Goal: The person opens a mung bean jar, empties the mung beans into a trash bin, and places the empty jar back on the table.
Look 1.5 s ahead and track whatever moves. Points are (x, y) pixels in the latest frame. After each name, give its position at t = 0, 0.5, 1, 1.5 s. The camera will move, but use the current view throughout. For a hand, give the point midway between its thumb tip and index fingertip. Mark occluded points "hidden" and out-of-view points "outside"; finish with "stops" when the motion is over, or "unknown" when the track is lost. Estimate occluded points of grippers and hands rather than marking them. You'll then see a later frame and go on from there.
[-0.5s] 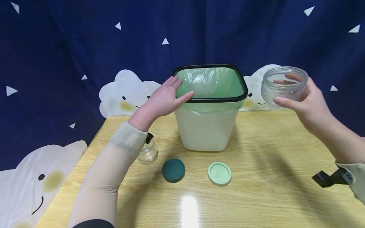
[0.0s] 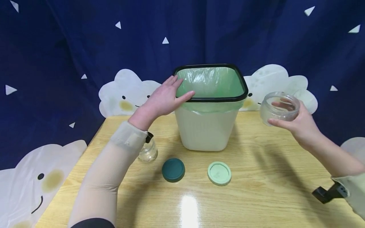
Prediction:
clear ribbed glass jar: (279, 109) (260, 131) (254, 143) (254, 145)
right hand: (274, 110) (260, 130) (255, 140) (254, 144)

